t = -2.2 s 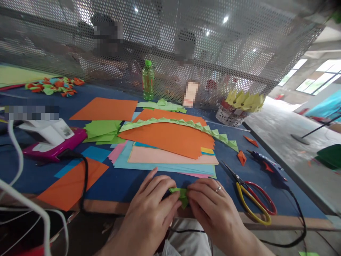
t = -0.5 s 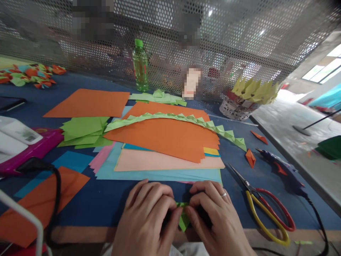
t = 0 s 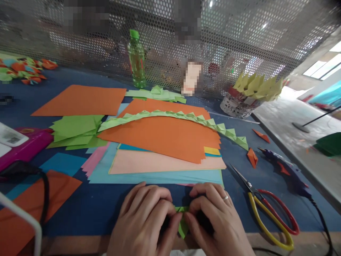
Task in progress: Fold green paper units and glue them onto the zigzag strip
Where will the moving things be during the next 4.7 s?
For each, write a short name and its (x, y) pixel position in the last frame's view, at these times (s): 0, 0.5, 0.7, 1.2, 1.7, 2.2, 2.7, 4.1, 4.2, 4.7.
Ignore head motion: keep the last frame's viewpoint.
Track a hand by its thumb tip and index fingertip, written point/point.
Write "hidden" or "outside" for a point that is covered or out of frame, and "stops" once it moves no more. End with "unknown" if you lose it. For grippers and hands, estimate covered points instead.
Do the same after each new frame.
folded green paper unit: (182, 219) (182, 218) (182, 219) (182, 215) (182, 219) (182, 222) (185, 223) (230, 212) (239, 205) (305, 201)
left hand: (171, 212)/(172, 219) (171, 210)/(172, 213) (171, 211)/(173, 209) (168, 211)/(175, 207) (167, 211)/(173, 205) (166, 213)/(181, 206) (172, 214)/(186, 206) (232, 219)/(222, 209) (247, 196)/(237, 184) (249, 141)/(246, 134)
right hand: (192, 211)/(193, 215) (193, 209)/(196, 207) (195, 210)/(195, 208) (187, 210)/(192, 204) (198, 210)/(191, 205) (196, 209)/(187, 210) (196, 210)/(189, 214) (233, 216)/(232, 222) (247, 209)/(244, 215) (308, 211)/(295, 204)

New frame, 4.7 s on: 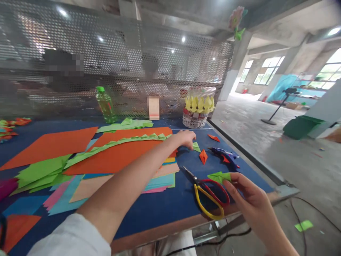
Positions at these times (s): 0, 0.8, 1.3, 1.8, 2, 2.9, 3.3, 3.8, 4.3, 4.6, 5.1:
folded green paper unit: (220, 177) (197, 185) (195, 188) stops
green zigzag paper strip: (140, 139) (133, 141) (127, 142) (122, 142) (122, 143) stops
blue hot glue gun: (225, 157) (225, 157) (229, 156) (243, 149) (252, 152) (240, 179) (234, 181) (237, 182) (237, 182) (237, 182) (241, 184)
left hand: (198, 145)/(197, 140) (197, 152)/(191, 151) (195, 154)/(191, 152) (194, 155)/(187, 154) (194, 157)/(187, 156) (196, 173)/(192, 164) (197, 175)/(191, 167) (197, 172)/(194, 169) (197, 169)/(195, 169) (198, 168)/(195, 167) (196, 165)/(195, 166)
right hand: (223, 184)/(221, 183) (203, 186)/(200, 179) (231, 164)/(233, 165) (238, 162)/(235, 160) (245, 169)/(241, 159) (233, 190)/(231, 197) (229, 192)/(225, 195) (230, 193)/(227, 197) (230, 193)/(230, 199) (230, 193)/(230, 199) (234, 195)/(234, 201)

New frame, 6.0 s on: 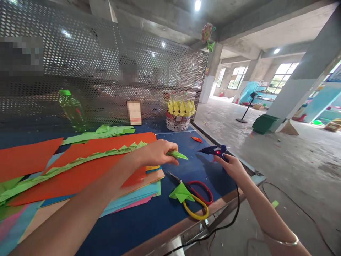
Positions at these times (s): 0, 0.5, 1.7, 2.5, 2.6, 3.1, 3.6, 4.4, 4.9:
folded green paper unit: (181, 193) (180, 192) (193, 162) (190, 162) (190, 162) (191, 162) (191, 162) (195, 164) (194, 165)
blue hot glue gun: (216, 151) (206, 155) stops
left hand: (176, 163)/(174, 161) (177, 164)/(174, 159) (179, 171)/(176, 171) (179, 170)/(175, 170) (180, 170)/(174, 169) (179, 171)/(176, 170) (184, 172)/(175, 170) (181, 169)/(176, 172) (181, 167)/(177, 172)
right hand: (214, 155)/(216, 162) (191, 185)/(194, 182) (196, 164)/(196, 166) (193, 164)/(192, 167) (193, 164)/(192, 167) (195, 163)/(194, 167) (196, 164)/(195, 168) (200, 166)/(200, 170) (198, 166)/(197, 170)

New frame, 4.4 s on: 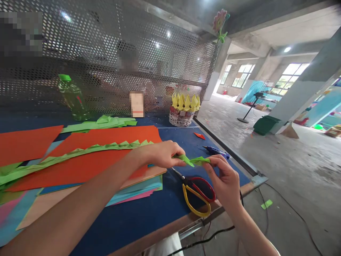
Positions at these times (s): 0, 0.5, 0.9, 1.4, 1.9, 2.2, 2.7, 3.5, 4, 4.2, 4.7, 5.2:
left hand: (184, 165)/(180, 167) (185, 163)/(180, 168) (185, 163)/(177, 168) (186, 161)/(174, 168) (187, 161)/(175, 168) (187, 166)/(176, 167) (183, 167)/(177, 166) (184, 164)/(181, 165) (185, 163)/(182, 167) (184, 162)/(184, 166) (186, 163)/(184, 166) (187, 162)/(184, 160)
right hand: (205, 163)/(204, 167) (203, 163)/(202, 167) (202, 164)/(201, 167) (203, 165)/(202, 168) (198, 164)/(197, 168) (198, 164)/(196, 168) (196, 164)/(196, 168) (195, 164)/(195, 168) (194, 164)/(194, 167) (191, 162)/(193, 160) (188, 166)/(197, 174) (188, 165)/(195, 174)

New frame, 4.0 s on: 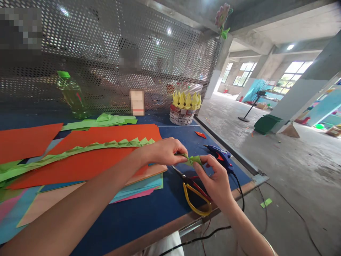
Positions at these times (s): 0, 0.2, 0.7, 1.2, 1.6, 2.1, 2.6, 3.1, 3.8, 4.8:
green zigzag paper strip: (99, 146) (99, 145) (99, 146) (102, 143) (102, 143) (97, 145) (95, 146) (102, 148) (108, 145) (122, 141)
left hand: (186, 161)/(182, 166) (185, 161)/(185, 165) (186, 162)/(185, 164) (188, 161)/(184, 159) (187, 160)/(185, 157) (186, 163)/(185, 157) (185, 159)/(186, 152) (156, 169)/(159, 162) (38, 161)/(36, 156) (47, 157)/(46, 154)
right hand: (195, 163)/(195, 165) (192, 161)/(194, 159) (189, 165)/(198, 173) (188, 164)/(196, 173) (189, 165)/(188, 160) (188, 167)/(190, 156) (205, 158)/(200, 153) (198, 171)/(197, 163) (181, 152)/(181, 148) (176, 151)/(178, 145)

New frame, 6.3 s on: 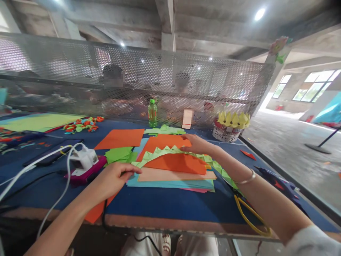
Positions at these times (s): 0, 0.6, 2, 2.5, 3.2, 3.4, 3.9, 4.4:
green zigzag paper strip: (175, 150) (171, 148) hidden (187, 149) (184, 151) (179, 151) stops
right hand: (181, 148)/(180, 141) (172, 151)/(171, 148) (249, 171)/(228, 165) (239, 180)/(228, 184) (220, 177)/(216, 179) (197, 184)/(198, 182) (191, 190)/(191, 190) (192, 190)/(194, 190)

